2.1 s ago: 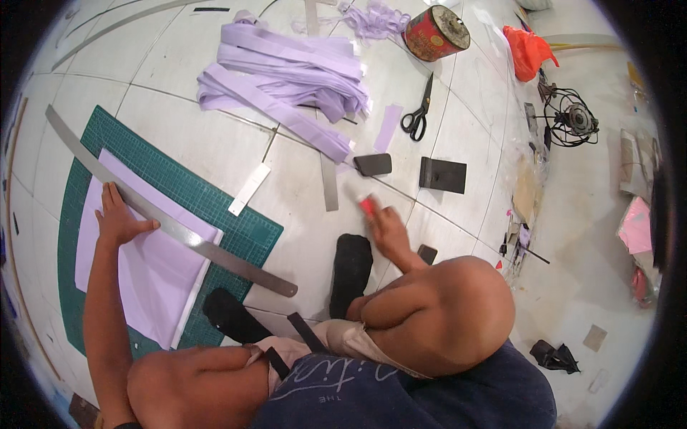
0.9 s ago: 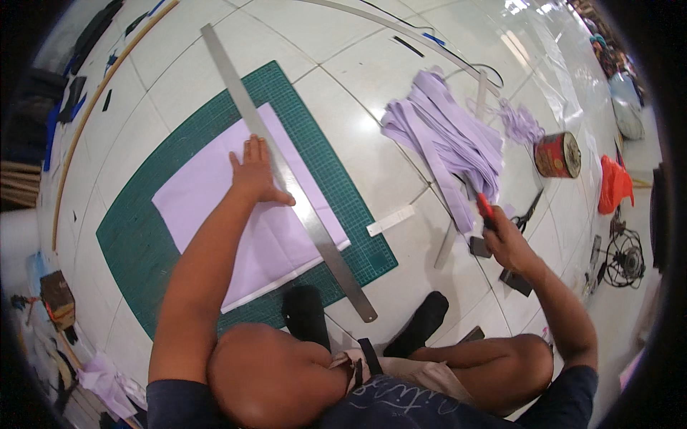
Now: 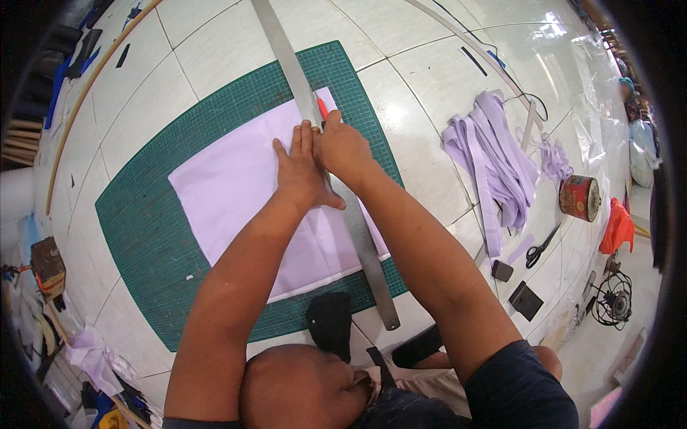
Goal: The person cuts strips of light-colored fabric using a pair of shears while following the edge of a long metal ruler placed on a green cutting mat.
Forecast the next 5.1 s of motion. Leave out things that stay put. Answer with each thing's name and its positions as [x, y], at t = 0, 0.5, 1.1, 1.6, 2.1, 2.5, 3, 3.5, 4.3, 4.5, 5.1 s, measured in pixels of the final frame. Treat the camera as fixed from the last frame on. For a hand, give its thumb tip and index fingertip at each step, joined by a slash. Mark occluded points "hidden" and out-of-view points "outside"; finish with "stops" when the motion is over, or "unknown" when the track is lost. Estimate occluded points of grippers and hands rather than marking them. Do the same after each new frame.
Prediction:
red utility knife: [323, 109] [332, 131] [397, 293] [343, 129] [318, 107] [349, 170] [401, 299] [329, 117] [329, 108] [324, 112] [331, 128]
right hand: [318, 130]/[333, 127] [337, 158]/[344, 150] [401, 316]/[409, 306] [345, 163]/[356, 154] [314, 128]/[330, 126] [357, 196]/[364, 187] [407, 316]/[416, 307] [326, 140]/[342, 140] [322, 128]/[338, 128] [320, 130]/[335, 131] [331, 154]/[344, 148]

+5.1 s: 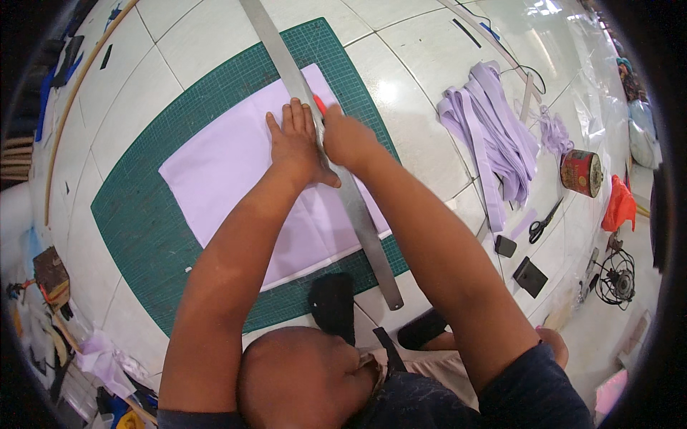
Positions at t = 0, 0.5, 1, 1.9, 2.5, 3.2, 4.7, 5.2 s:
red utility knife: [320, 105] [389, 257] [425, 246] [476, 203] [503, 228] [356, 230] [369, 253] [449, 203]
long steel ruler: [324, 150] [324, 150] [324, 150] [324, 150] [324, 150] [329, 164] [303, 159] [308, 155]
lilac fabric strip: hidden [353, 147] [345, 148] [457, 120] [483, 164] [483, 164] hidden hidden
left hand: [331, 186]/[305, 109] [327, 186]/[299, 106] [313, 93]/[289, 78] [483, 50]/[469, 35] [460, 85]/[444, 63] [245, 121]/[229, 101] [276, 113]/[261, 92] [291, 151]/[267, 88]
right hand: [321, 132]/[335, 125] [398, 280]/[404, 273] [410, 269]/[422, 263] [434, 207]/[465, 201] [488, 235]/[502, 236] [358, 247]/[369, 237] [365, 264]/[383, 259] [429, 206]/[453, 199]

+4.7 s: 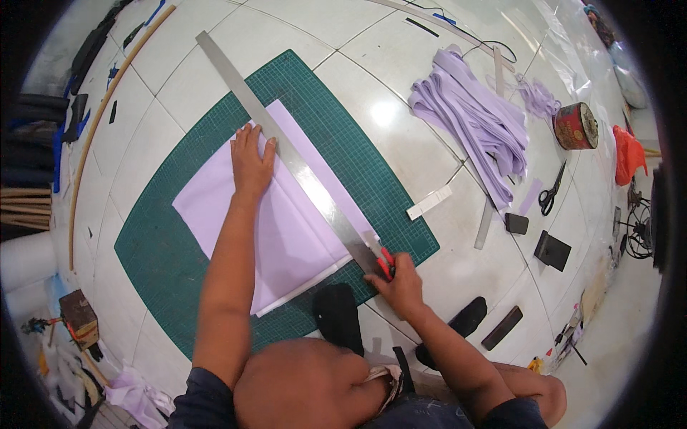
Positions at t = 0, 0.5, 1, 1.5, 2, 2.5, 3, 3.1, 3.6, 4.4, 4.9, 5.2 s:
red utility knife: [382, 257] [453, 195] [426, 205] [418, 206] [403, 147] [328, 77] [329, 78] [330, 77] [330, 78] [385, 130] [425, 209] [421, 208]
long steel ruler: [304, 177] [310, 174] [314, 178] [313, 178] [306, 167] [296, 153] [295, 152] [294, 151] [295, 151] [308, 169] [317, 182] [316, 183]
small white measuring gauge strip: [429, 203] [431, 204] [390, 221] [386, 223] [352, 159] [288, 99] [286, 98] [286, 97] [285, 96] [329, 148] [388, 225] [389, 227]
left hand: [274, 141]/[259, 125] [292, 172]/[263, 120] [294, 171]/[264, 120] [293, 173]/[262, 119] [290, 161]/[266, 123] [294, 168]/[269, 126] unknown
right hand: [380, 269]/[396, 262] [433, 202]/[457, 191] [407, 214]/[417, 208] [401, 214]/[412, 208] [382, 151]/[392, 147] [314, 88]/[327, 87] [314, 89]/[327, 90] [315, 88]/[328, 89] [315, 88]/[327, 88] [364, 141]/[374, 140] [408, 213]/[413, 209] [405, 213]/[412, 208]

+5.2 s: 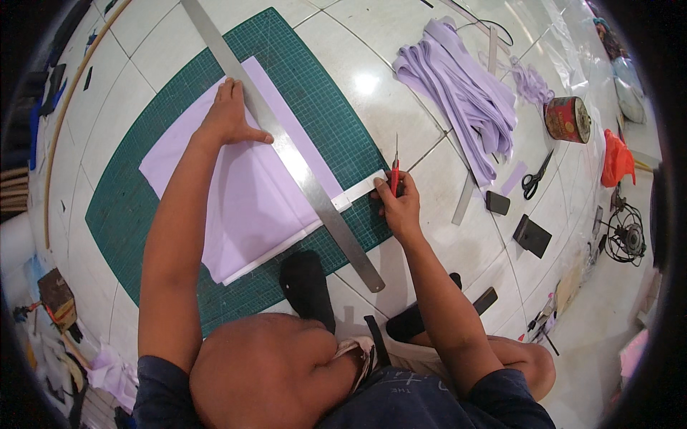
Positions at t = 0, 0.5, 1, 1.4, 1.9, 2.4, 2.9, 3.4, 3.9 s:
red utility knife: [395, 176] [395, 176] [420, 171] [383, 137] [271, 94] [253, 78] [300, 143] [372, 241] [278, 103]
long steel ruler: [283, 145] [276, 138] [267, 130] stops
small white measuring gauge strip: [359, 191] [360, 190] [382, 187] [363, 163] stops
right hand: [377, 180]/[384, 175] [377, 180]/[384, 176] [403, 175]/[413, 170] [371, 152]/[384, 144] [267, 112]/[286, 109] [248, 95]/[267, 93] [303, 166]/[317, 158] [375, 261]/[387, 254] [279, 125]/[295, 121]

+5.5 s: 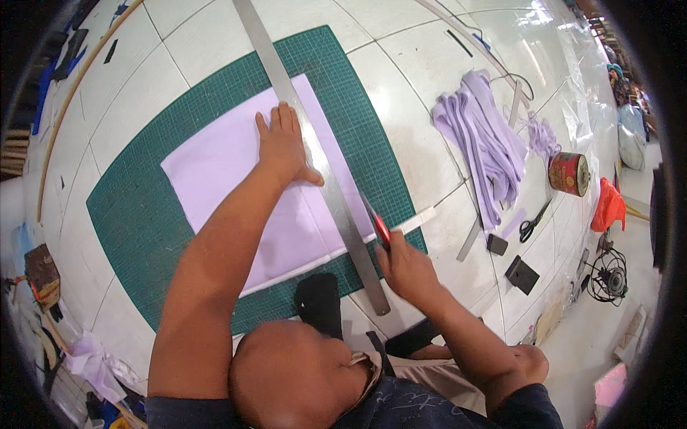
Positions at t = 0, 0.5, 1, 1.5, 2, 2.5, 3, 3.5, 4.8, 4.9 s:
red utility knife: [380, 227] [302, 94] [308, 110] [384, 266] [337, 127] [302, 96] [357, 216] [378, 200] [327, 147] [342, 177]
right hand: [378, 249]/[392, 243] [295, 111]/[314, 112] [307, 133]/[321, 129] [384, 287]/[395, 279] [334, 151]/[351, 150] [295, 109]/[312, 112] [358, 236]/[369, 228] [372, 222]/[387, 219] [327, 167]/[340, 161] [343, 199]/[356, 193]

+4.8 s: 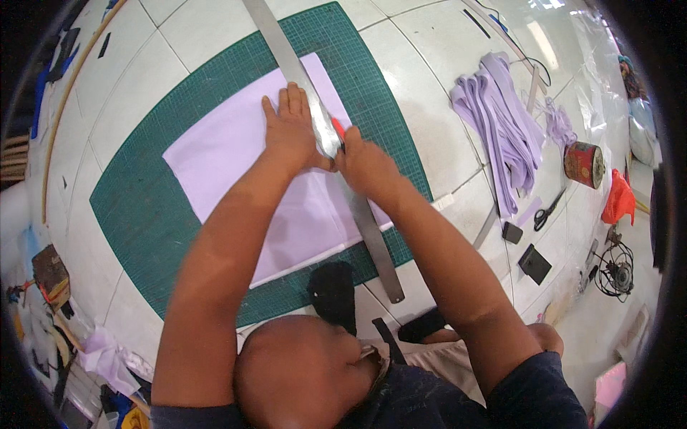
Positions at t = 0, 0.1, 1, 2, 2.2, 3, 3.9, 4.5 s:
red utility knife: [338, 129] [355, 160] [418, 255] [312, 82] [313, 84] [392, 254] [389, 166] [314, 87]
left hand: [328, 168]/[299, 89] [329, 169]/[299, 90] [311, 65]/[300, 53] [309, 131]/[292, 74] [310, 137]/[291, 77] [313, 140]/[289, 72] [310, 66]/[294, 51] [311, 132]/[290, 73]
right hand: [338, 150]/[352, 143] [356, 184]/[370, 177] [412, 272]/[421, 265] [315, 113]/[326, 101] [316, 117]/[326, 102] [396, 276]/[404, 267] [381, 192]/[390, 188] [320, 119]/[330, 109]

